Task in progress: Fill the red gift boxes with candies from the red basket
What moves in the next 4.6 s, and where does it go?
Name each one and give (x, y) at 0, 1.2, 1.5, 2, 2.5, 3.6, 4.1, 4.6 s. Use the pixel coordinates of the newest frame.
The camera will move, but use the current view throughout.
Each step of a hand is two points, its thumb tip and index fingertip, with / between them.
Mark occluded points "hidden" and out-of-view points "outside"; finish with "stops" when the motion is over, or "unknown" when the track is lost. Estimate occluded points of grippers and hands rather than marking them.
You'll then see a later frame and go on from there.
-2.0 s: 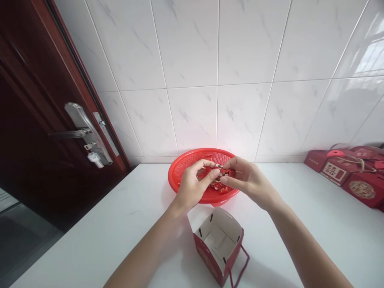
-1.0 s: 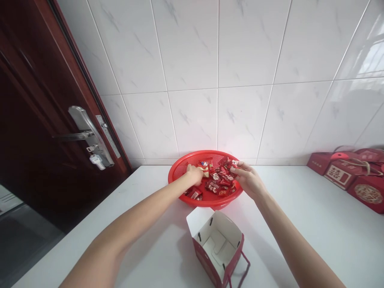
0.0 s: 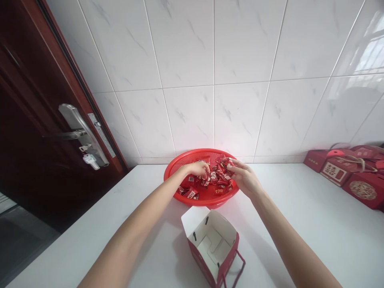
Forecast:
handful of red-wrapped candies: (229, 164) (229, 164) (229, 165) (229, 164) (230, 164) (230, 164) (229, 164) (225, 185)
red-wrapped candy with black and white label: hidden hidden hidden hidden hidden hidden (207, 165) (197, 188)
left hand: (207, 180)/(209, 177) (209, 180)/(210, 180) (208, 181)/(210, 181) (205, 177)/(211, 178) (219, 179)/(218, 177) (219, 186)/(222, 182) (210, 162)/(205, 170) (201, 186)/(203, 190)
right hand: (226, 165)/(227, 162) (227, 164)/(228, 162) (227, 164)/(228, 162) (227, 163)/(228, 163) (229, 163)/(228, 162) (229, 163)/(229, 162) (227, 163)/(226, 162) (225, 187)/(222, 182)

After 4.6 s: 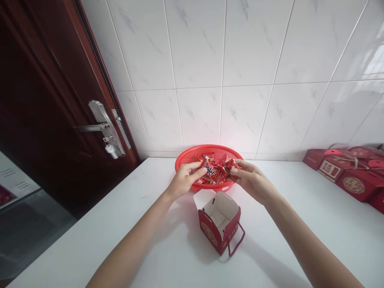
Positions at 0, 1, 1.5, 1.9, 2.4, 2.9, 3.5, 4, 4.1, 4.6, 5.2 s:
red gift box with cord handles: (219, 222) (219, 222) (219, 222) (219, 222) (219, 222) (219, 222) (219, 222) (224, 227) (224, 227) (220, 228) (212, 235)
handful of red-wrapped candies: (230, 168) (237, 199) (240, 208) (242, 206) (242, 205) (243, 206) (235, 212) (223, 218) stops
red-wrapped candy with black and white label: (209, 168) (220, 221) (220, 221) (220, 221) (220, 221) (220, 221) (220, 221) (220, 221) (220, 221) hidden hidden
left hand: (211, 168)/(212, 173) (229, 204)/(235, 191) (216, 200)/(223, 208) (222, 213)/(234, 221) (238, 206)/(241, 209) (219, 203)/(214, 212) (240, 218)/(248, 211) (220, 203)/(223, 203) (218, 201)/(223, 200) (208, 226)/(221, 215) (205, 241)/(208, 200)
right hand: (230, 169)/(228, 166) (242, 207)/(237, 191) (241, 213)/(234, 202) (242, 213)/(235, 201) (242, 213)/(234, 194) (242, 211)/(233, 199) (238, 217)/(235, 193) (236, 216)/(231, 202) (236, 216)/(230, 203) (241, 216)/(232, 213) (232, 220)/(223, 210)

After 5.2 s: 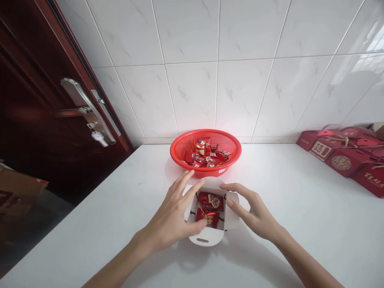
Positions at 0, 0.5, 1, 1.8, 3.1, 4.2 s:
red gift box with cord handles: (209, 213) (210, 214) (210, 214) (212, 203) (211, 206) (210, 206)
left hand: (202, 218)/(204, 181) (203, 214)/(193, 180) (205, 227)/(205, 192) (206, 192)/(206, 179) (200, 197)/(209, 193) (201, 198)/(209, 194)
right hand: (227, 198)/(219, 190) (227, 199)/(217, 188) (218, 208)/(218, 181) (227, 191)/(221, 187) (222, 200)/(218, 197) (222, 200)/(217, 196)

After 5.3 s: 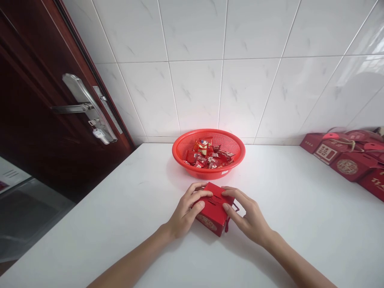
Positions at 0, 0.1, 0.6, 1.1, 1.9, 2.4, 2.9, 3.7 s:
red gift box with cord handles: (213, 210) (213, 210) (213, 210) (213, 211) (219, 221) (235, 222) (233, 211) (234, 212)
left hand: (203, 200)/(212, 196) (204, 200)/(213, 196) (195, 188)/(201, 182) (202, 197)/(206, 196) (194, 184)/(203, 170) (231, 179)/(237, 164) (233, 199)/(230, 172) (233, 197)/(233, 193)
right hand: (226, 203)/(221, 197) (225, 203)/(221, 197) (236, 189)/(234, 187) (231, 206)/(227, 190) (242, 183)/(233, 171) (227, 185)/(225, 169) (237, 178)/(236, 168) (231, 188)/(231, 181)

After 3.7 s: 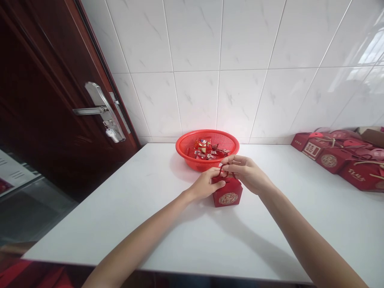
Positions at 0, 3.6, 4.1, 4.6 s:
red gift box with cord handles: (227, 190) (303, 164) stops
right hand: (223, 167)/(224, 164) (201, 259)/(201, 247) (201, 259)/(199, 247) (205, 257)/(196, 231)

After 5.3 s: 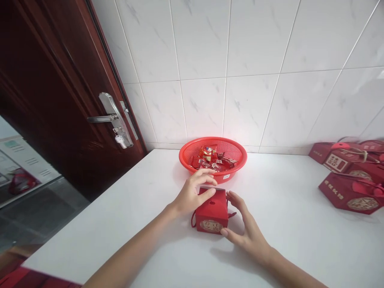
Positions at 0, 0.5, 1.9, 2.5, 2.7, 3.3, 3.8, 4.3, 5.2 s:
red gift box with cord handles: (212, 212) (213, 213) (224, 205) (218, 207) (219, 208) (219, 207) (222, 203) (222, 200) (210, 210)
left hand: (214, 190)/(216, 188) (208, 214)/(213, 199) (216, 215)/(221, 220) (218, 225)/(228, 199) (218, 225)/(229, 199) (220, 224)/(230, 200) (227, 224)/(231, 202) (221, 198)/(220, 190) (204, 187)/(211, 185)
right hand: (222, 227)/(228, 193) (220, 230)/(221, 201) (235, 215)/(231, 199) (230, 221)/(228, 197) (231, 219)/(228, 197) (232, 215)/(226, 198) (235, 209)/(229, 193) (236, 205)/(235, 189) (237, 212)/(232, 196)

